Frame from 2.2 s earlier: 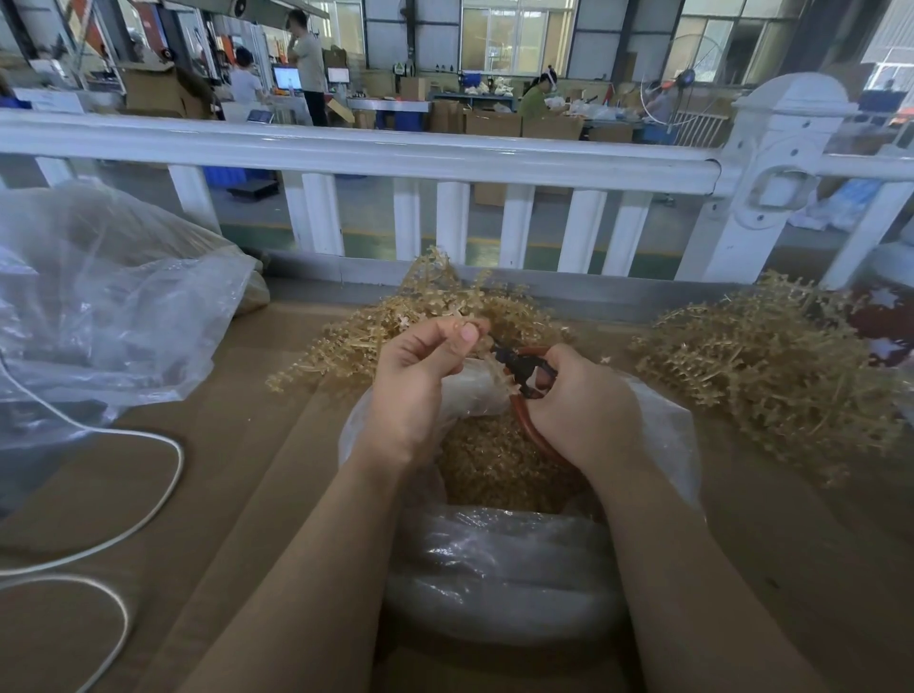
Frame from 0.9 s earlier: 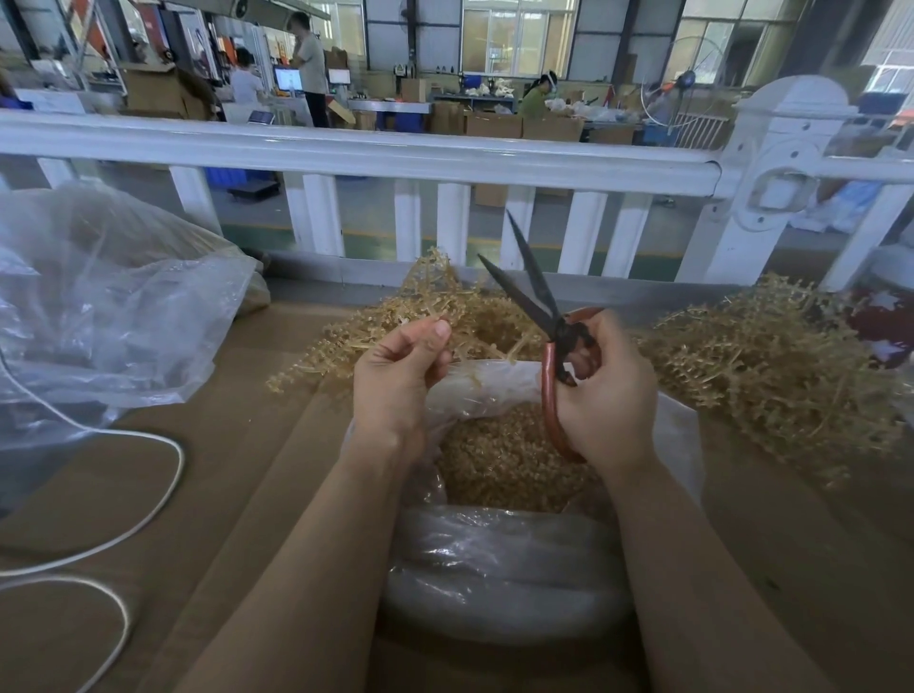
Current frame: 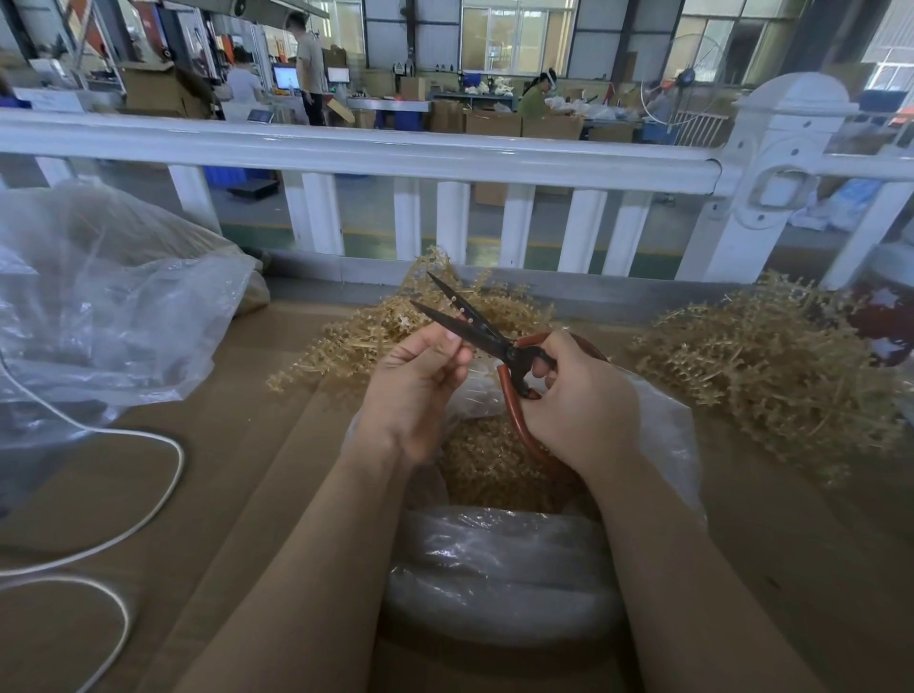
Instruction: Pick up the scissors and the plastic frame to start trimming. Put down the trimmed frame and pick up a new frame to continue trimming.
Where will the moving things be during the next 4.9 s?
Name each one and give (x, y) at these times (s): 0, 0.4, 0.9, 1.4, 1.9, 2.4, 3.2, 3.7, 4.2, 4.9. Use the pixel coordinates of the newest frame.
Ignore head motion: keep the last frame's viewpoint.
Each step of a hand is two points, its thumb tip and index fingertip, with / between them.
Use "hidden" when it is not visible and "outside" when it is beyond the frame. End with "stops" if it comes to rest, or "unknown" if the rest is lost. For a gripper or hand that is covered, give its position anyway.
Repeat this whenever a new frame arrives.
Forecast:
golden plastic sprig frame: (463, 336) (460, 338) (461, 340) (464, 343) (461, 343) (464, 349) (461, 355) (414, 338) (369, 341) (255, 360)
left hand: (461, 342)/(464, 340) (463, 338)/(459, 339) (459, 334)/(464, 333) (464, 338)/(469, 332) (450, 333)/(460, 326) (453, 340)/(468, 327) (444, 337)/(461, 327) (382, 332)/(375, 336) (349, 314)/(347, 300) (226, 377)/(202, 365)
right hand: (500, 366)/(534, 369) (503, 370)/(538, 377) (507, 372)/(542, 381) (507, 371)/(544, 383) (506, 374)/(542, 386) (505, 376)/(539, 382) (504, 375)/(539, 385) (520, 364)/(551, 378) (525, 368)/(552, 381) (525, 372)/(546, 377)

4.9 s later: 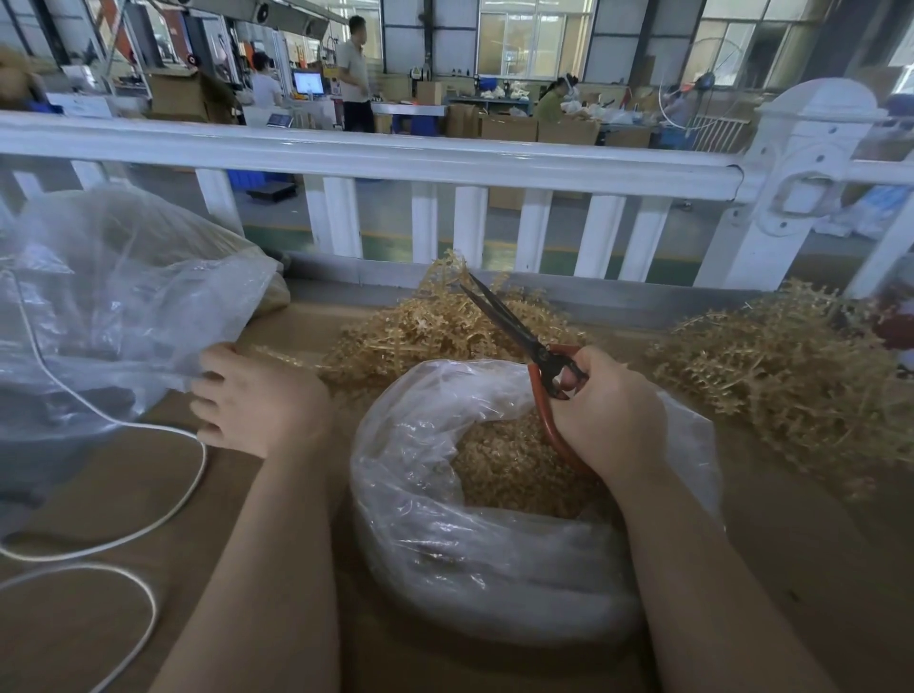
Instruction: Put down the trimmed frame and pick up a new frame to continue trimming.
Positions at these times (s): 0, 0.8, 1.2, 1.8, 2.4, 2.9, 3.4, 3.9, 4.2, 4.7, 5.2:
red-handled scissors: (546, 360) (539, 387) (537, 386) (545, 375) (579, 328) (591, 323) (646, 299) (599, 310) (578, 321) (590, 315) (592, 310)
golden plastic sprig frame: (278, 360) (273, 393) stops
golden plastic sprig frame: hidden hidden (365, 300) (458, 321) (467, 346) (534, 397) (544, 349) (523, 373) (510, 382) (512, 379) (510, 359)
left hand: (248, 376)/(226, 364) (406, 368)/(403, 343) (360, 317)/(363, 300) (449, 309)/(451, 304) (482, 354)/(468, 343) (531, 413)/(536, 391) (509, 342)/(517, 357) (522, 391)/(522, 364) (517, 396)/(505, 378) (515, 396)/(489, 337) (563, 392)/(538, 368)
right hand: (541, 377)/(563, 382) (519, 390)/(554, 408) (521, 387)/(555, 408) (532, 377)/(557, 402) (548, 360)/(556, 373) (549, 353)/(564, 362) (576, 333)/(596, 329) (540, 349)/(560, 346) (526, 367)/(548, 359) (537, 364)/(561, 355) (527, 358)/(554, 347)

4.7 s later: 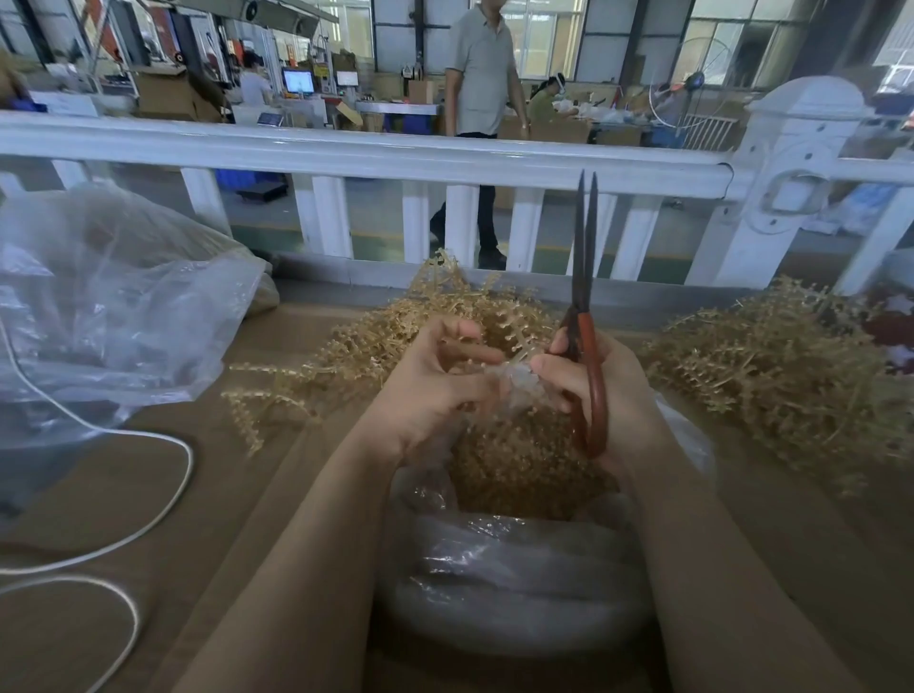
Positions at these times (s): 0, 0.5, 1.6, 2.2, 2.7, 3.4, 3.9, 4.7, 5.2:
red-handled scissors: (580, 314) (582, 309) (545, 340) (521, 371) stops
golden plastic sprig frame: (503, 379) (501, 359) (483, 382) (468, 384) (467, 390) (467, 396) stops
left hand: (506, 397)/(480, 337) (553, 392)/(529, 367) (487, 366)/(490, 365) (460, 352)/(472, 355) (460, 356)/(472, 359) (466, 364)/(473, 363) (467, 367)/(467, 376) (465, 358)/(471, 352) (457, 347)/(463, 354)
right hand: (528, 364)/(551, 355) (518, 358)/(544, 347) (501, 379)/(520, 349) (490, 411)/(524, 376) (494, 411)/(540, 390) (496, 408)/(546, 390) (495, 413)/(541, 396) (504, 396)/(534, 389) (515, 395)/(543, 395)

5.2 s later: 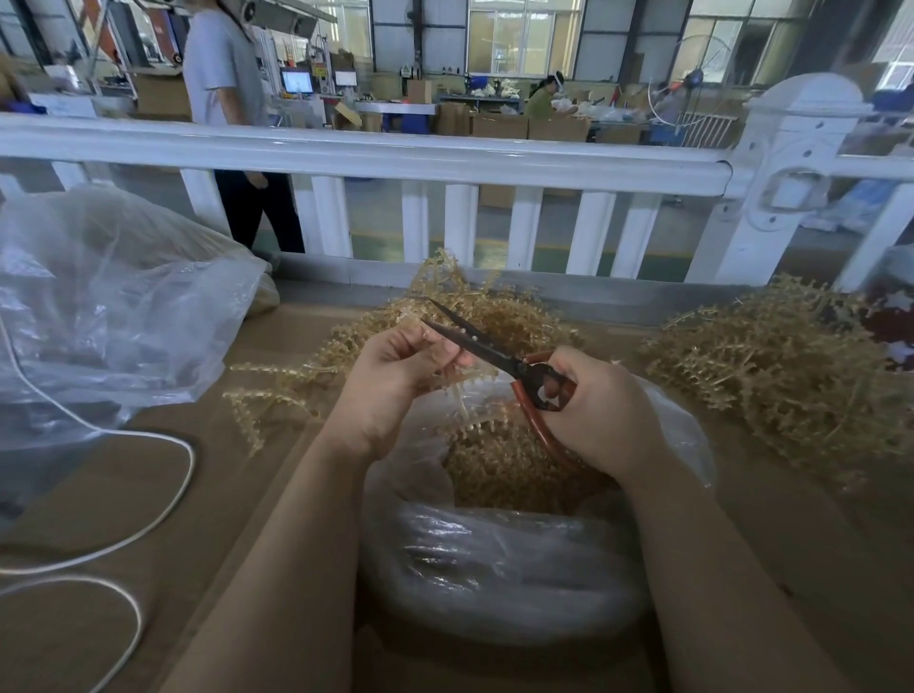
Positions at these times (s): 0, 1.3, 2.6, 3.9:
left hand: (458, 346)/(464, 352) (475, 366)/(483, 366) (458, 348)/(464, 354) (461, 355)/(471, 357)
right hand: (516, 393)/(544, 394) (496, 405)/(540, 377) stops

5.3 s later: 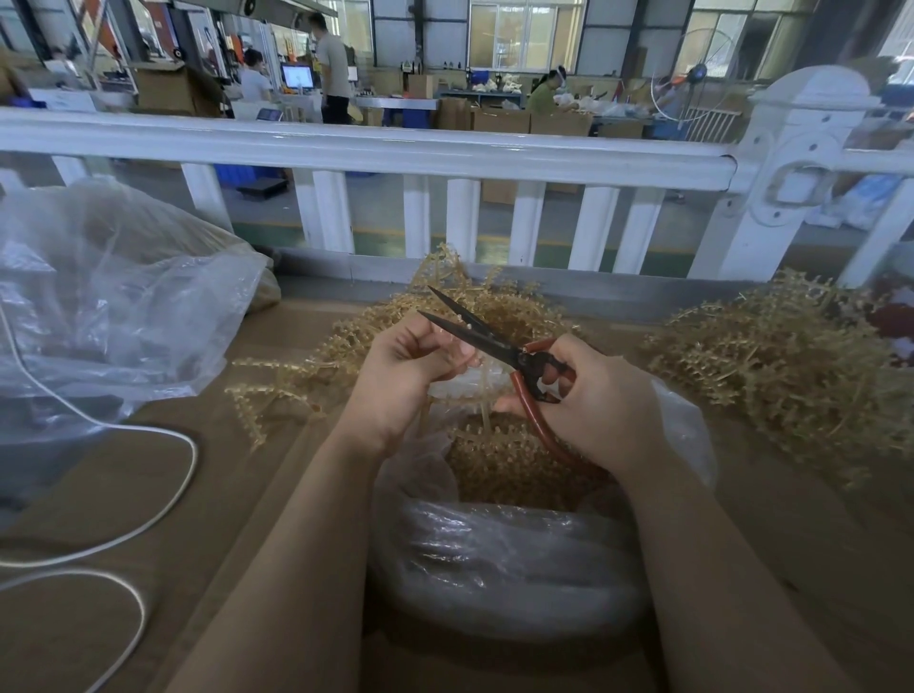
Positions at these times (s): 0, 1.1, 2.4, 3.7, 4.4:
red-handled scissors: (526, 361) (526, 361) (526, 356) (601, 298) (569, 310)
golden plastic sprig frame: (476, 397) (478, 396) (480, 396) (521, 337) (493, 341)
left hand: (466, 353)/(471, 346) (456, 334)/(474, 340) (459, 337)/(477, 343) (500, 359)/(505, 373) (511, 379)/(508, 372)
right hand: (502, 394)/(536, 373) (500, 398)/(545, 379) (496, 397)/(543, 381) (550, 336)/(550, 330) (526, 346)/(534, 343)

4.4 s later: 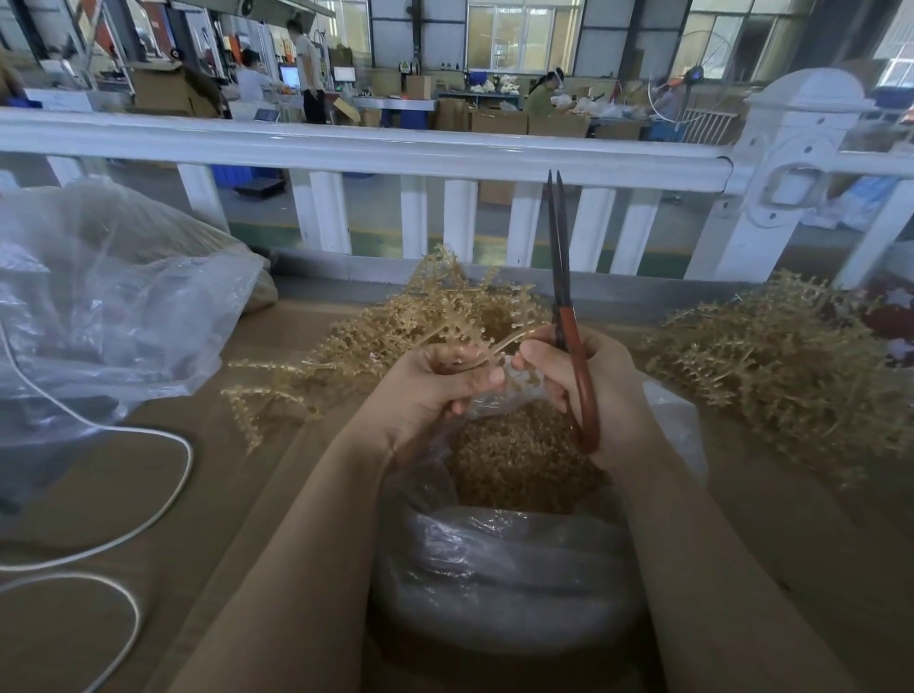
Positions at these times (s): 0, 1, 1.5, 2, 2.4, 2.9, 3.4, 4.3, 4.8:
red-handled scissors: (564, 312) (538, 323) (520, 361) (519, 362) (519, 361) (519, 359) (519, 359) (523, 331) (519, 354)
golden plastic sprig frame: (488, 343) (430, 311) (400, 312) (398, 316) (395, 316) (396, 314) (401, 316) (476, 330) (461, 342)
left hand: (506, 380)/(504, 373) (463, 342)/(459, 330) (453, 342)/(446, 331) (451, 341)/(442, 326) (449, 338)/(445, 325) (460, 342)/(454, 329) (457, 339)/(451, 330) (483, 347)/(483, 351) (460, 347)/(465, 358)
right hand: (522, 348)/(530, 344) (497, 357)/(522, 349) (486, 395)/(519, 359) (489, 389)/(522, 362) (491, 390)/(524, 369) (491, 384)/(522, 359) (490, 386)/(519, 355) (493, 365)/(507, 370) (481, 389)/(523, 356)

